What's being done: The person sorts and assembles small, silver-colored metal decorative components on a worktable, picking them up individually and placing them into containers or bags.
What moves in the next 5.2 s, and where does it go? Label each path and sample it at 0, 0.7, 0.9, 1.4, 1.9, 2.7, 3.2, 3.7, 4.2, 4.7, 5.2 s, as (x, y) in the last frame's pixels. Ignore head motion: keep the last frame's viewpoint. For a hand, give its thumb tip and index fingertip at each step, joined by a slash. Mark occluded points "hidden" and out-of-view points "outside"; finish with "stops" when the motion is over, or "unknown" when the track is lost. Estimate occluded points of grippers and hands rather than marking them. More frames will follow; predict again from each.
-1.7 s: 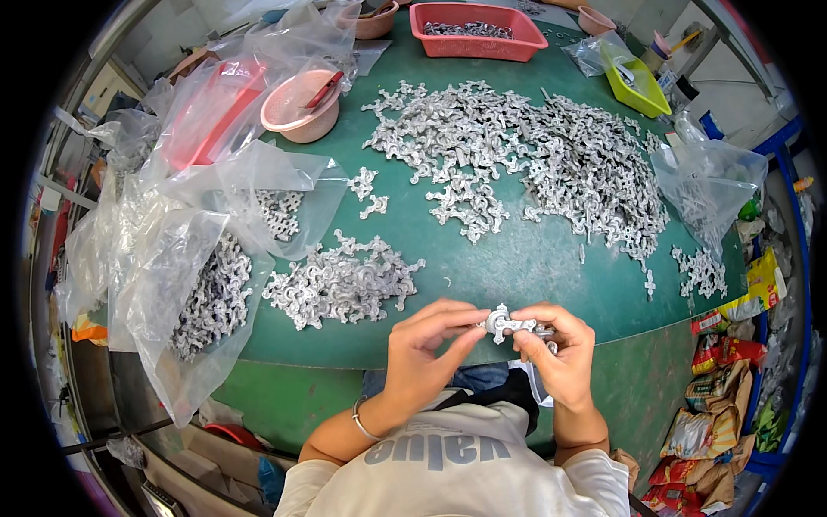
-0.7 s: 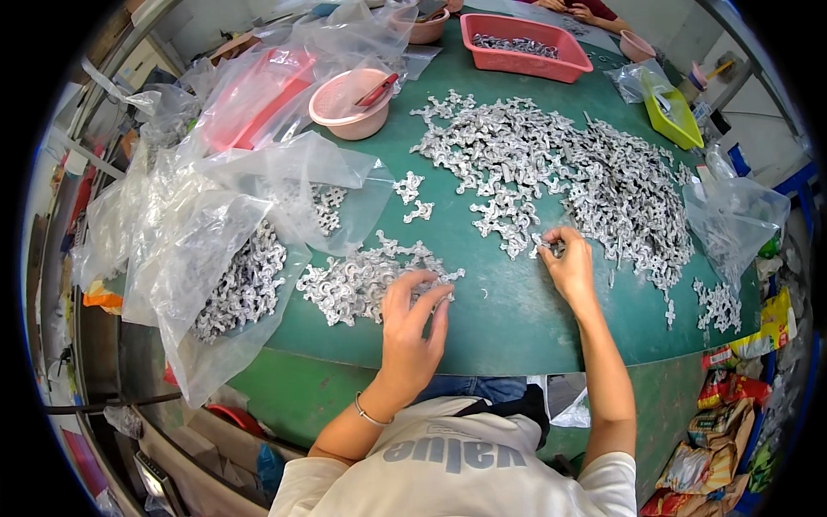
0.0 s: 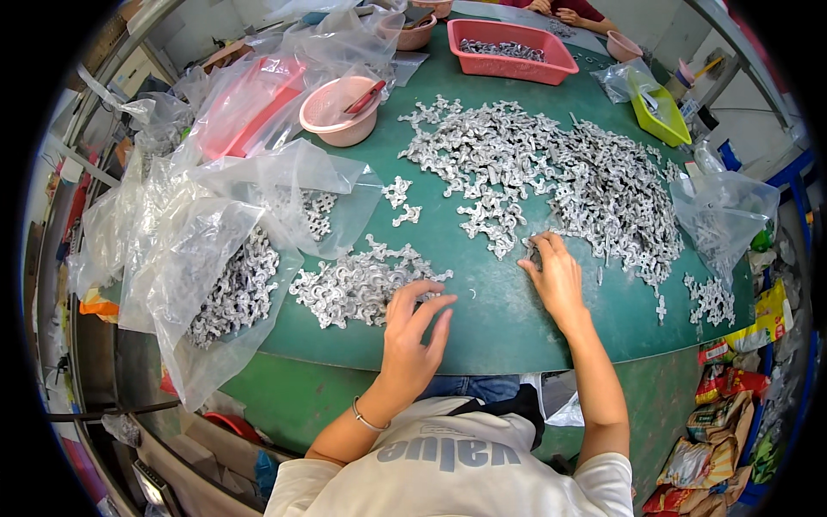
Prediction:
silver metal ornament: (530, 246) (516, 319) (517, 326) (432, 292) hidden hidden hidden hidden hidden hidden hidden
silver metal ornament: hidden hidden hidden hidden hidden (524, 330) (524, 336) (525, 343) (519, 338) (449, 291) hidden
small bunch of silver metal pieces: hidden (545, 354) (544, 359) (541, 323) (547, 334) (559, 355) (561, 351) (559, 351) (549, 366) (557, 311) (551, 323)
left hand: (443, 314)/(451, 299) (490, 334)/(496, 305) (491, 337)/(497, 315) (416, 304)/(415, 292) (364, 283)/(362, 271) (507, 343)/(515, 320) (506, 347)/(512, 325) (506, 352)/(512, 332) (500, 327)/(503, 336) (429, 298)/(431, 294) (367, 296)/(365, 287)
right hand: (527, 260)/(536, 242) (552, 314)/(520, 314) (554, 322)/(521, 321) (532, 296)/(520, 294) (527, 221)/(527, 210) (546, 324)/(537, 314) (544, 340)/(540, 326) (543, 342)/(541, 333) (549, 327)/(537, 344) (538, 306)/(533, 301) (527, 240)/(531, 234)

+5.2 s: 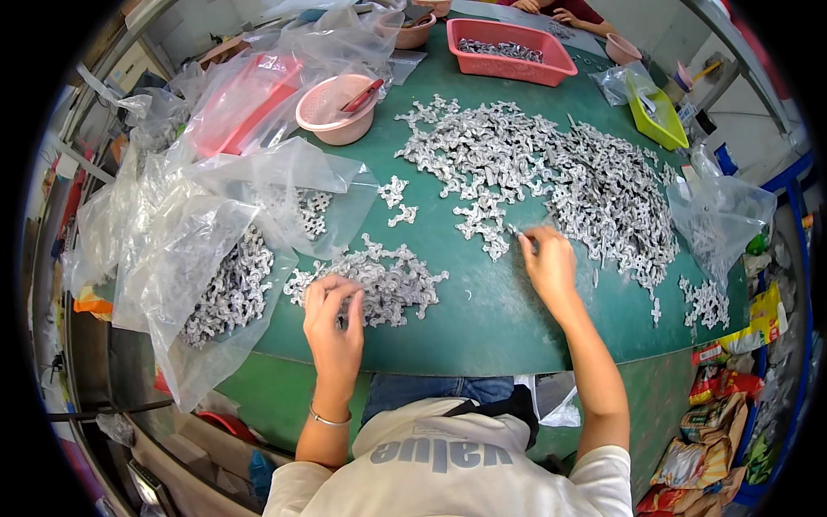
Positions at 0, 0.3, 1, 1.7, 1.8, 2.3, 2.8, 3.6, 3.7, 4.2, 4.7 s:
silver metal ornament: (516, 233) (503, 298) (503, 341) (490, 336) (432, 302) hidden hidden hidden hidden hidden hidden
silver metal ornament: hidden (494, 247) (494, 247) (494, 247) (494, 247) (501, 253) (510, 277) (485, 348) (488, 349) hidden hidden
small bunch of silver metal pieces: (546, 326) (543, 333) (540, 367) (542, 354) (542, 311) (540, 318) (537, 326) (538, 368) (541, 371) (539, 281) (537, 303)
left hand: (361, 297)/(359, 289) (459, 328)/(459, 294) (485, 341)/(488, 337) (461, 323)/(463, 335) (409, 298)/(410, 306) (335, 274)/(337, 267) (322, 283)/(325, 265) (469, 358)/(475, 328) (470, 358)/(476, 329) (352, 300)/(349, 278) (338, 304)/(339, 285)
right hand: (522, 242)/(526, 236) (527, 297)/(516, 303) (534, 328)/(520, 350) (520, 334)/(514, 340) (518, 313)/(518, 305) (512, 247)/(518, 242) (523, 290)/(516, 288) (499, 359)/(513, 338) (501, 362)/(514, 340) (514, 284)/(519, 258) (508, 269)/(509, 260)

